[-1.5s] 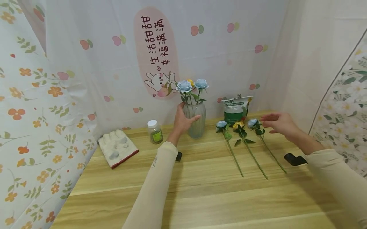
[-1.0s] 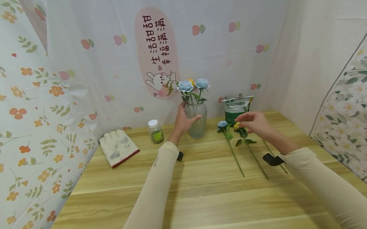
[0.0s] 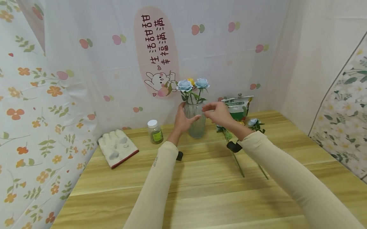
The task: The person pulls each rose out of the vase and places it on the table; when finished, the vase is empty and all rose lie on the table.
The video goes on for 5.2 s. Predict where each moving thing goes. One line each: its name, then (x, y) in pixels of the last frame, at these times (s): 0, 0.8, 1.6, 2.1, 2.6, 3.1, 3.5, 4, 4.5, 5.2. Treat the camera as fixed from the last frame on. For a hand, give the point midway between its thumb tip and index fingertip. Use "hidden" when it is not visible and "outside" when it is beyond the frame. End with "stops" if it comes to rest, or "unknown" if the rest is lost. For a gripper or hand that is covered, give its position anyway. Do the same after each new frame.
light blue rose: (190, 100) (190, 100) (189, 101) (192, 101) (192, 103) (193, 104) (193, 102) (202, 83) (218, 76) (222, 111)
right hand: (205, 111) (192, 104) (190, 105) (190, 104) (192, 102) (193, 103) (194, 100) (203, 83) (217, 78) (225, 112)

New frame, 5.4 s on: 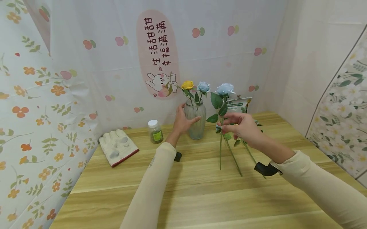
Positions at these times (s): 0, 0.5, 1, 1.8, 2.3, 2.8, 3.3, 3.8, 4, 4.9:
light blue rose: (222, 122) (222, 137) (219, 144) (219, 150) stops
right hand: (225, 122) (224, 136) (221, 142) (221, 148) (220, 149) (221, 148) (221, 143) (217, 133) (215, 125) (206, 99)

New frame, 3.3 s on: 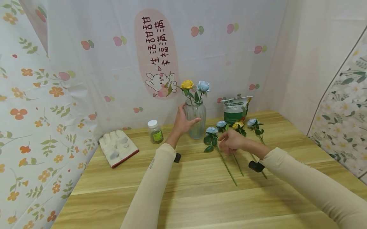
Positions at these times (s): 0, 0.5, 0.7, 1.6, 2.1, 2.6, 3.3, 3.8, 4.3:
right hand: (221, 143) (217, 133) (215, 125) (206, 98) (203, 98) (202, 97) (205, 93) (204, 92) (201, 94)

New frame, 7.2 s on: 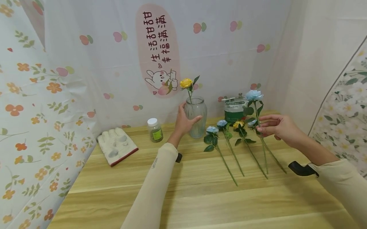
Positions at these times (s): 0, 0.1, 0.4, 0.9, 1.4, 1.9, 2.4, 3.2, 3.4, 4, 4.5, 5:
light blue rose: (259, 127) (262, 129) (274, 130) (281, 134) (286, 136) (283, 140) stops
right hand: (262, 123) (265, 126) (277, 128) (285, 132) (289, 133) (285, 138) (285, 137) (276, 127) (265, 124) (235, 114) (212, 106) (201, 99)

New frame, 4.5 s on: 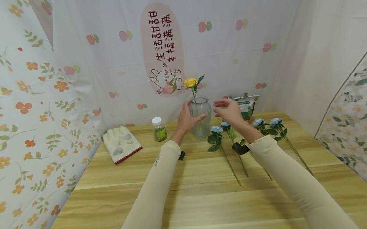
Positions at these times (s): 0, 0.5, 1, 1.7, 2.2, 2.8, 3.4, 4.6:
yellow rose: (195, 99) (195, 99) (195, 99) (193, 100) (195, 101) (203, 94) (212, 75) (213, 123)
right hand: (216, 105) (205, 99) (198, 99) (193, 102) (195, 100) (202, 87) (214, 70) (215, 113)

